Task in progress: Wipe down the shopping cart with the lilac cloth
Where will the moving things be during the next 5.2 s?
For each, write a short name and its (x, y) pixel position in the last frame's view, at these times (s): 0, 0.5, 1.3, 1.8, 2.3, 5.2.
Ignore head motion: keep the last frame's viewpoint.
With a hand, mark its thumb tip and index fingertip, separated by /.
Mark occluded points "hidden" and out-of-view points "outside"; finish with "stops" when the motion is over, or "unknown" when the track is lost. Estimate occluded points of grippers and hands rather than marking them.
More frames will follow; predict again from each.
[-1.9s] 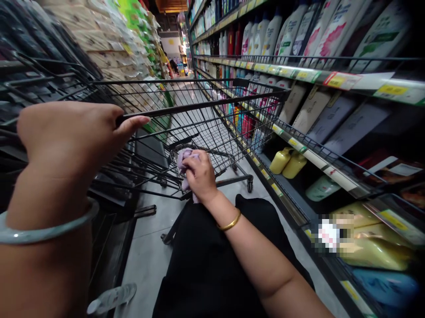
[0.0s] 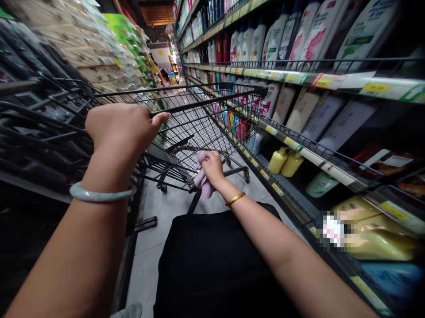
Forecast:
black wire shopping cart: (183, 140) (190, 135) (187, 131) hidden hidden hidden
lilac cloth: (203, 174) (199, 171) (209, 170) (201, 159) (202, 160) (239, 169)
left hand: (174, 114)/(143, 127) (177, 108)/(152, 119) (183, 110)/(170, 117) unknown
right hand: (206, 162)/(204, 158) (204, 160)/(203, 156) (209, 157)/(210, 154) (205, 157)/(203, 152) (208, 158)/(207, 152) (241, 154)/(239, 146)

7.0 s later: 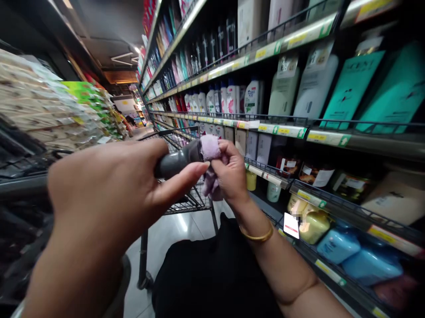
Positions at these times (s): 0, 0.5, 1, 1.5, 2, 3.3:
black wire shopping cart: hidden (120, 217) (118, 225) (119, 227) (115, 237) (114, 234)
lilac cloth: (211, 159) (165, 145) (164, 148) (54, 146) (83, 199) (196, 176)
right hand: (212, 159)/(213, 158) (169, 131)/(166, 138) (147, 142)/(129, 152) (98, 142)/(75, 157) (94, 215)/(50, 182) (191, 200)/(193, 188)

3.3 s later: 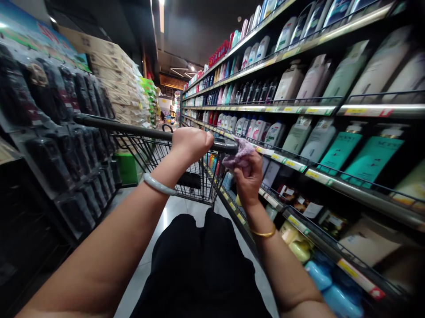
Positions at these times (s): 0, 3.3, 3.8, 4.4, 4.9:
black wire shopping cart: (186, 172) hidden (228, 170) (201, 153) (193, 162)
lilac cloth: (240, 156) (225, 185) (228, 180) (247, 147) (221, 134)
right hand: (233, 167)/(237, 161) (226, 182)/(229, 182) (226, 179)/(229, 179) (241, 158)/(246, 152) (228, 138)/(224, 137)

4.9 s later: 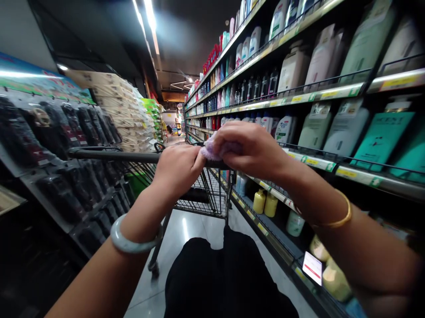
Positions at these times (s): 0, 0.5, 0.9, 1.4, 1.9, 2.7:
black wire shopping cart: (189, 185) (182, 186) (180, 188) (184, 192) (198, 190) (190, 189)
lilac cloth: (216, 148) (245, 136) (177, 151) (198, 156) (240, 143) (204, 147)
left hand: (206, 149)/(200, 162) (175, 146)/(172, 159) (170, 147)/(167, 156) (183, 150)/(177, 160) (214, 150)/(206, 157) (180, 150)/(174, 158)
right hand: (226, 151)/(220, 152) (197, 153)/(193, 157) (189, 152)/(184, 151) (205, 160)/(200, 155) (244, 150)/(238, 145) (213, 154)/(200, 147)

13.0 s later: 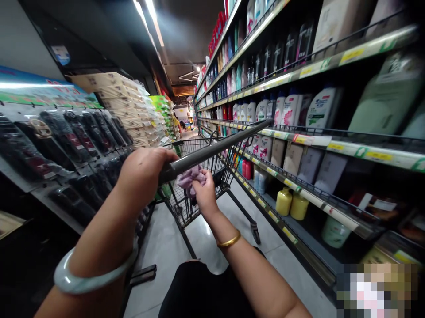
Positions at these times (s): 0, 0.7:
black wire shopping cart: (199, 181) (171, 196)
left hand: (167, 157)/(177, 165) (196, 149)/(192, 167)

